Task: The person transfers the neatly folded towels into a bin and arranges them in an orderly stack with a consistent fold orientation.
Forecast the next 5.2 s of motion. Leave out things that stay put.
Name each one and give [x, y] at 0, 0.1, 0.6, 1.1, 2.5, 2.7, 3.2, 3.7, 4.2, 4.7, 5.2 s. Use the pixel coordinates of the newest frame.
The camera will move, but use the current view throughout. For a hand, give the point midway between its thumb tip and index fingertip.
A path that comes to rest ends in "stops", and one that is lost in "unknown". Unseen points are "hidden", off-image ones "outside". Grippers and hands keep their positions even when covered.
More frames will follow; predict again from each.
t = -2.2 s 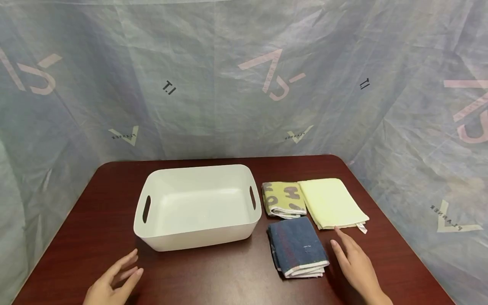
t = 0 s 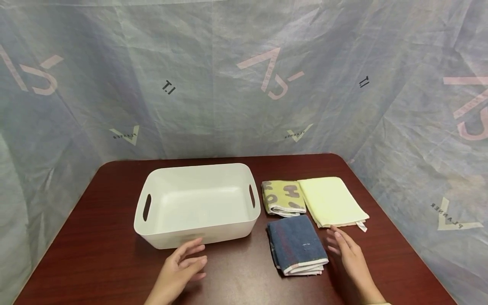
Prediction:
left hand: [204, 249] [205, 250] [216, 249] [227, 249] [256, 249] [261, 249] [267, 245] [272, 242] [277, 241] stops
right hand: [335, 230] [335, 230] [334, 229] [335, 229] [330, 229] [329, 229] [327, 229] [318, 234] stops

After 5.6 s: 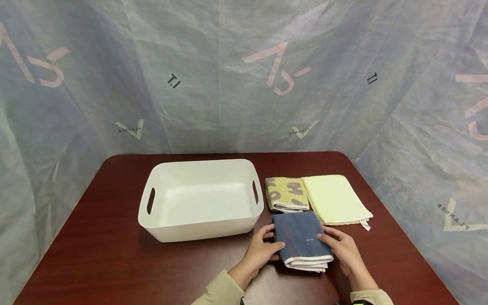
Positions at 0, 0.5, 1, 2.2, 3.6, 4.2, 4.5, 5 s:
folded dark blue towel: [302, 240] [304, 237] [305, 235] [307, 231] [309, 227] [309, 224] stops
left hand: [281, 236] [283, 232] [284, 230] [285, 226] [285, 221] [284, 218] [284, 216] [282, 214]
right hand: [320, 231] [322, 229] [324, 227] [327, 222] [330, 219] [331, 216] stops

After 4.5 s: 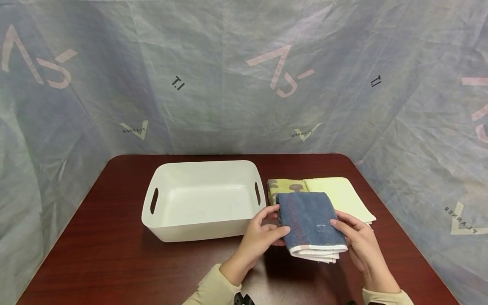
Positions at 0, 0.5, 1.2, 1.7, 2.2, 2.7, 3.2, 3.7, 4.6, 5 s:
folded dark blue towel: [310, 225] [310, 223] [310, 221] [308, 219] [307, 217] [305, 215] [303, 215] [299, 211] [295, 209] [295, 208]
left hand: [286, 218] [284, 216] [283, 213] [282, 211] [281, 208] [278, 206] [277, 206] [274, 203] [270, 200] [269, 198]
right hand: [333, 218] [332, 217] [332, 215] [332, 212] [331, 210] [329, 208] [328, 208] [325, 206] [319, 202] [320, 201]

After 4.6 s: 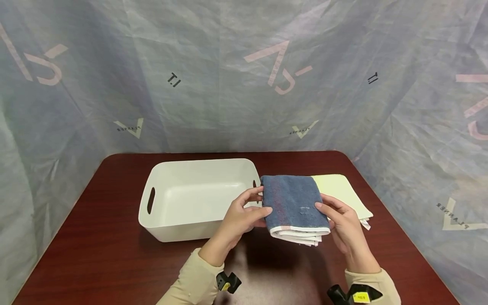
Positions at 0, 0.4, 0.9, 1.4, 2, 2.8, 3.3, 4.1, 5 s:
folded dark blue towel: [294, 208] [295, 206] [294, 205] [292, 204] [293, 205] [290, 201] [287, 200] [279, 197] [275, 196]
left hand: [269, 198] [268, 197] [267, 197] [266, 195] [266, 195] [263, 192] [261, 191] [253, 188] [248, 188]
right hand: [318, 200] [319, 199] [317, 198] [315, 198] [316, 198] [313, 195] [311, 193] [303, 190] [299, 189]

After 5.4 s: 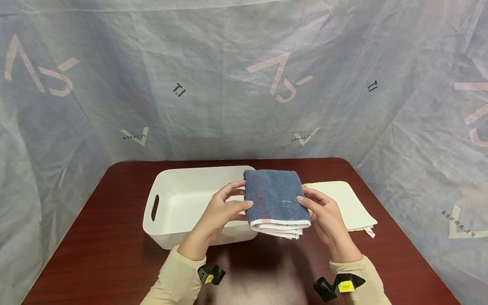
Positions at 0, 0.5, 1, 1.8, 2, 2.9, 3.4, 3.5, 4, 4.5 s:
folded dark blue towel: [275, 201] [273, 199] [270, 197] [264, 195] [263, 195] [256, 192] [253, 190] [252, 190] [248, 189] [245, 188]
left hand: [250, 193] [247, 190] [244, 188] [237, 187] [236, 187] [231, 185] [228, 183] [227, 183] [224, 182] [221, 182]
right hand: [300, 194] [297, 192] [294, 189] [287, 187] [286, 187] unknown

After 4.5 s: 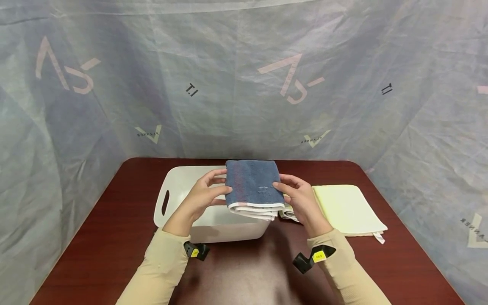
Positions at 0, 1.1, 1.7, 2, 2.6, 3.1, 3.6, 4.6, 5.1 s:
folded dark blue towel: [253, 187] [246, 183] [242, 182] [240, 182] [238, 179] [237, 178] [234, 178] [232, 178] [230, 178]
left hand: [230, 180] [221, 176] [218, 175] [216, 174] [214, 171] [213, 170] [211, 170] [209, 171] [207, 171]
right hand: [275, 180] [268, 176] [265, 176] [263, 175] [260, 172] [258, 172] [256, 172] [253, 171] [251, 171]

